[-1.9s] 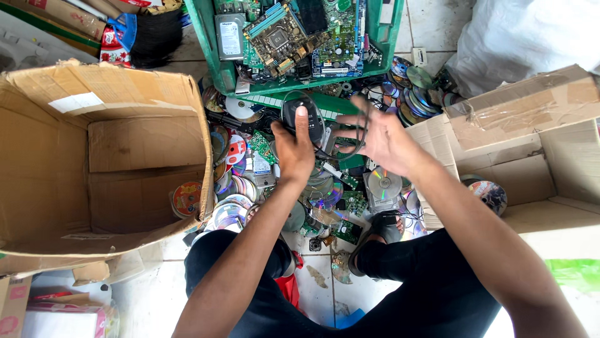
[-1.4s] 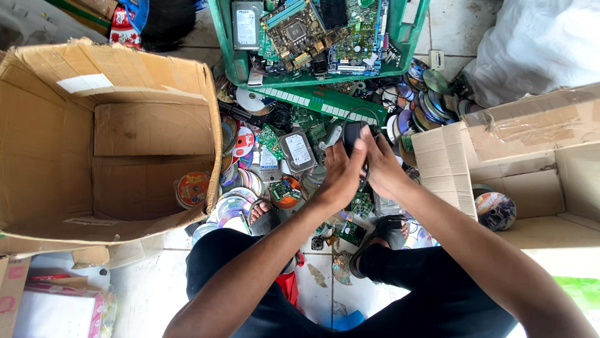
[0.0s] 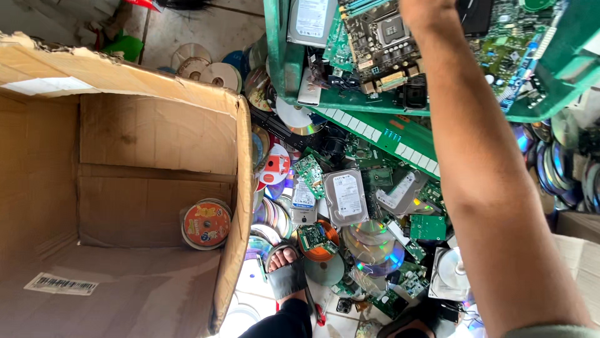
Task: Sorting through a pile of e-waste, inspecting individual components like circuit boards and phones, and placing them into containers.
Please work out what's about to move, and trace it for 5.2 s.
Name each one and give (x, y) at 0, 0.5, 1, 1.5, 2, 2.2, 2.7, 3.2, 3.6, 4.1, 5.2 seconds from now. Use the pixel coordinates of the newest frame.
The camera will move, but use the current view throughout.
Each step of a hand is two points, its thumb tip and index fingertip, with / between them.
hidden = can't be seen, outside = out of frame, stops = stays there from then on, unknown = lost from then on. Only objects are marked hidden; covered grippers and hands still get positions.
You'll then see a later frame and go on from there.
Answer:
silver hard drive with white label: (346, 196) (346, 196) (346, 196) (349, 180) (420, 178) (478, 211) (599, 279) (572, 284) (581, 293) (542, 328) (595, 325)

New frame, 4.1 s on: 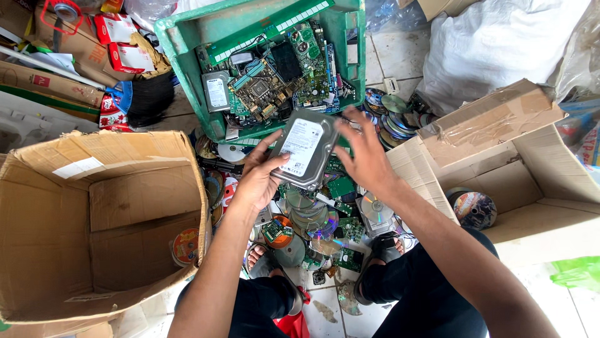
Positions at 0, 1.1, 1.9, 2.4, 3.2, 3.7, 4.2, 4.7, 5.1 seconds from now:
silver hard drive with white label: (304, 148) (319, 139) (305, 157) (310, 156) stops
left hand: (287, 159)/(281, 131) (306, 163)/(293, 136) (273, 150)/(285, 129) (266, 152)/(289, 134) (295, 152)/(294, 138) (293, 153)/(292, 139) (293, 153)/(292, 138) (294, 153)/(295, 141) (291, 152)/(295, 142)
right hand: (335, 142)/(335, 121) (329, 152)/(332, 139) (328, 158)/(324, 151) (335, 157)/(332, 146) (333, 162)/(335, 136) (333, 162)/(335, 136) (332, 163)/(334, 137) (333, 159)/(333, 137) (336, 157)/(332, 137)

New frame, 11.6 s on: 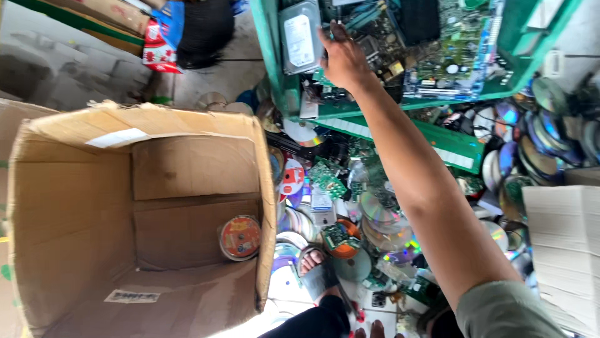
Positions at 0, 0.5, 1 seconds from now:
right hand: (320, 62)/(319, 30) (408, 215)/(403, 210) (377, 244)/(377, 238)

